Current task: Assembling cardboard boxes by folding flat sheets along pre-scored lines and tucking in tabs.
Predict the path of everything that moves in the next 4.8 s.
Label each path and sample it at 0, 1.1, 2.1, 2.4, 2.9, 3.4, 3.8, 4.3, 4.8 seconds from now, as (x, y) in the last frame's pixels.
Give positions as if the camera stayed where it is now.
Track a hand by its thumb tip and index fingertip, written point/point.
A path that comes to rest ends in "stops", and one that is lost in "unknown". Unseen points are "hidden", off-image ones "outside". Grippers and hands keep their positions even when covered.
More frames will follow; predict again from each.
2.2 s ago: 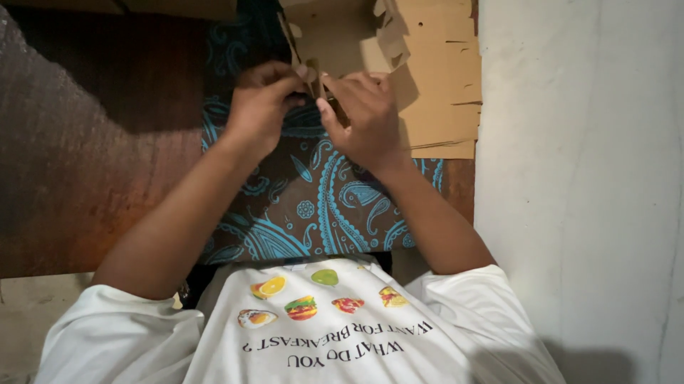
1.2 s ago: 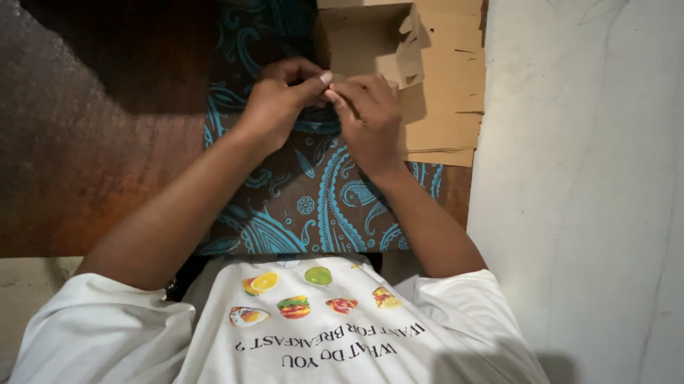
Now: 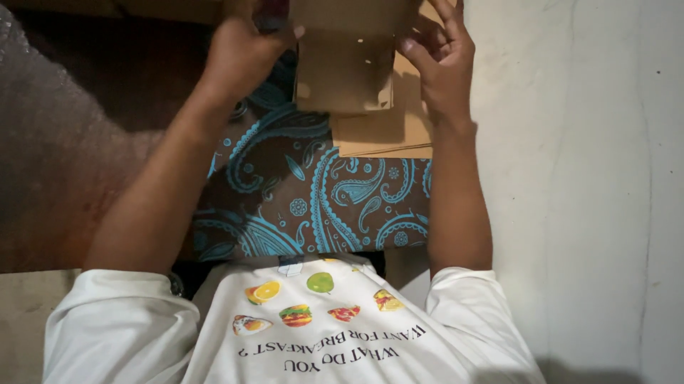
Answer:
folded brown cardboard box: (345, 53) (322, 67) (329, 68) (347, 74) outside hidden hidden hidden hidden
left hand: (299, 32)/(286, 31) (282, 93)/(274, 24) (304, 110)/(296, 68) (344, 112)/(361, 86) outside outside (242, 50)/outside (306, 164)/(327, 123) (323, 111)/(326, 78)
right hand: (399, 43)/outside (366, 89)/(364, 60) (357, 113)/(372, 81) (372, 119)/(395, 74) (481, 45)/(500, 14) (441, 39)/(465, 15) (448, 36)/(468, 14) (400, 114)/(398, 77) (370, 163)/(351, 112)

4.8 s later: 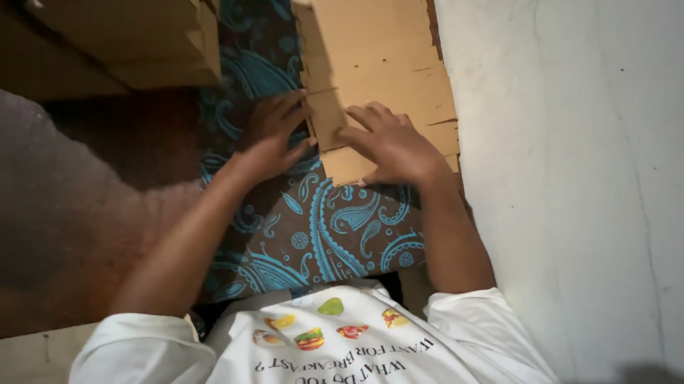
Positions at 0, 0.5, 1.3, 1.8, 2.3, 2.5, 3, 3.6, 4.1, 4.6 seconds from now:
die-cut cardboard box sheet: (374, 77) (376, 66) (369, 69) outside (314, 150) (313, 148) (317, 148) (308, 172) (318, 192) (320, 174)
left hand: (313, 144)/(311, 114) (310, 130)/(302, 90) (342, 184)/(350, 150) (318, 133)/(316, 111) (245, 55)/(252, 45) (259, 97)/(244, 54) (261, 80)/(252, 48) (247, 70)/(262, 64) (274, 97)/(273, 89) (288, 105)/(291, 101)
right hand: (362, 187)/(336, 142) (362, 144)/(357, 137) (412, 67)/(416, 73) outside (395, 195)/(390, 185) (371, 95)/(383, 61) (356, 68)/(363, 50) (354, 67)/(339, 59) (342, 92)/(342, 71) (361, 68)/(361, 56)

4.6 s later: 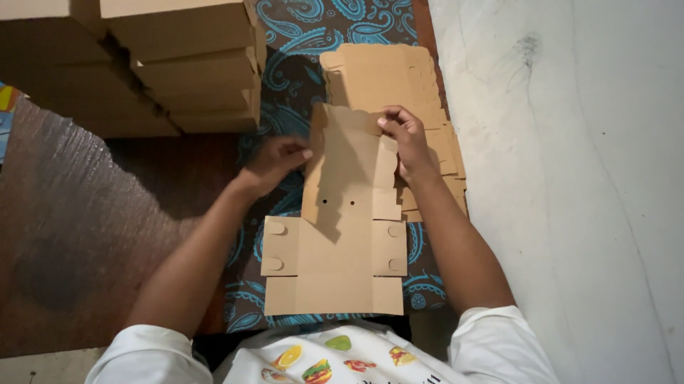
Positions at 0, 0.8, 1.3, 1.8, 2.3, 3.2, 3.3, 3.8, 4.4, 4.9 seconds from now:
die-cut cardboard box sheet: (338, 211) (335, 207) (333, 189) (341, 166) (338, 171) (338, 141) (336, 141) (340, 125) (342, 103) (339, 98)
right hand: (379, 122)/(379, 113) (357, 139)/(356, 136) (367, 136)/(378, 147) (376, 130)/(386, 135) (364, 137)/(367, 146) (377, 139)/(369, 138) (372, 138)/(365, 137) (390, 119)/(379, 135) (389, 120)/(358, 129) (365, 141)/(362, 142)

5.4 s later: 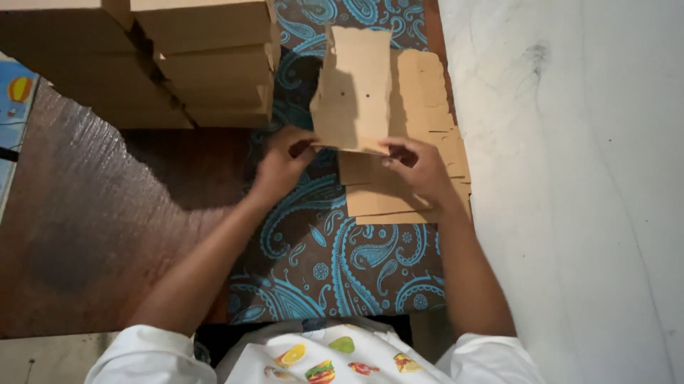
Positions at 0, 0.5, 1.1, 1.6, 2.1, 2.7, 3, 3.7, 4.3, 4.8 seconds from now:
die-cut cardboard box sheet: (353, 98) (345, 118) (349, 127) (351, 129) (346, 127) (348, 129) (346, 128) (348, 142) (350, 155) (351, 150)
left hand: (315, 147)/(318, 139) (318, 182)/(316, 169) (322, 193)/(331, 185) (325, 180)/(316, 175) (324, 179)/(328, 152) (328, 196)/(327, 173) (316, 184)/(326, 162) (325, 182)/(328, 175) (329, 166)/(321, 148) (334, 159)/(323, 135)
right hand: (385, 166)/(380, 144) (374, 171)/(368, 167) (377, 201)/(371, 192) (373, 183)/(368, 166) (369, 184)/(361, 148) (368, 201)/(365, 178) (371, 182)/(365, 169) (373, 177)/(364, 177) (375, 176)/(382, 163) (381, 148)/(373, 135)

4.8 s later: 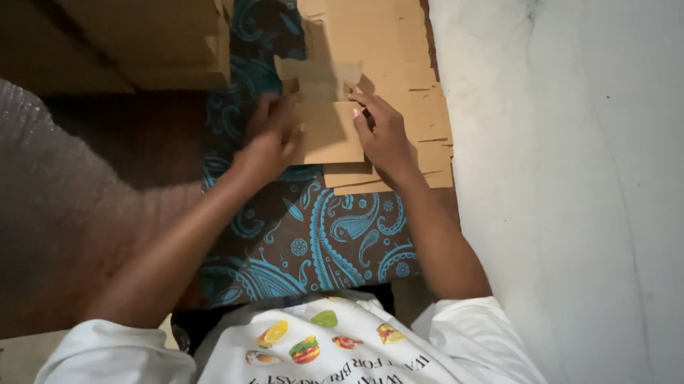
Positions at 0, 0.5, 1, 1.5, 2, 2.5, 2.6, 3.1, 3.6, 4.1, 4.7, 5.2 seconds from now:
die-cut cardboard box sheet: (325, 115) (322, 125) (325, 121) (324, 123) (323, 120) (319, 123) (320, 122) (321, 124) (322, 125) (325, 131) (328, 134) (328, 137)
left hand: (306, 126)/(292, 99) (308, 149)/(296, 114) (300, 131)/(301, 107) (299, 140)/(298, 122) (300, 132)/(294, 111) (303, 137)/(298, 108) (302, 136)/(297, 104) (305, 139)/(300, 101) (316, 136)/(301, 107) (319, 137)/(304, 92) (315, 147)/(306, 117) (318, 156)/(307, 115)
right hand: (358, 111)/(348, 96) (351, 137)/(354, 123) (344, 127)/(349, 108) (353, 145)/(353, 135) (350, 134)/(354, 106) (346, 134)/(341, 110) (343, 122)/(340, 108) (344, 118)/(342, 84) (335, 95)/(335, 85) (349, 95)/(339, 89) (345, 120)/(344, 116) (347, 169)/(347, 122)

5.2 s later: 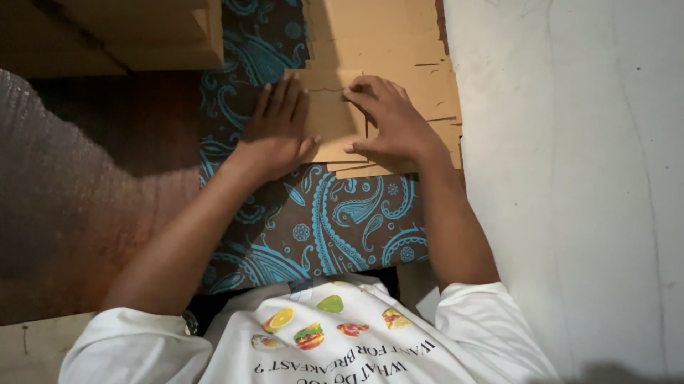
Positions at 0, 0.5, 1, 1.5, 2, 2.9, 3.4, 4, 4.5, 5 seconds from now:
die-cut cardboard box sheet: (329, 116) (321, 121) (324, 139) (324, 144) (322, 148) (321, 151) (323, 178) (324, 185) stops
left hand: (320, 137)/(307, 93) (274, 80)/(292, 85) (285, 88)/(299, 79) (302, 74)/(305, 72) (312, 51)/(301, 62) (293, 115)/(302, 61) (299, 150)/(294, 152) (298, 171)/(300, 166) (307, 173)/(313, 162) (307, 159)/(317, 150)
right hand: (350, 151)/(349, 100) (347, 142)/(352, 126) (370, 199)/(361, 206) (358, 225)/(332, 197) (350, 216)/(330, 203) (339, 225)/(320, 189) (329, 226)/(325, 193) (333, 205)/(328, 210) (341, 209)/(348, 199) (338, 212)/(345, 187)

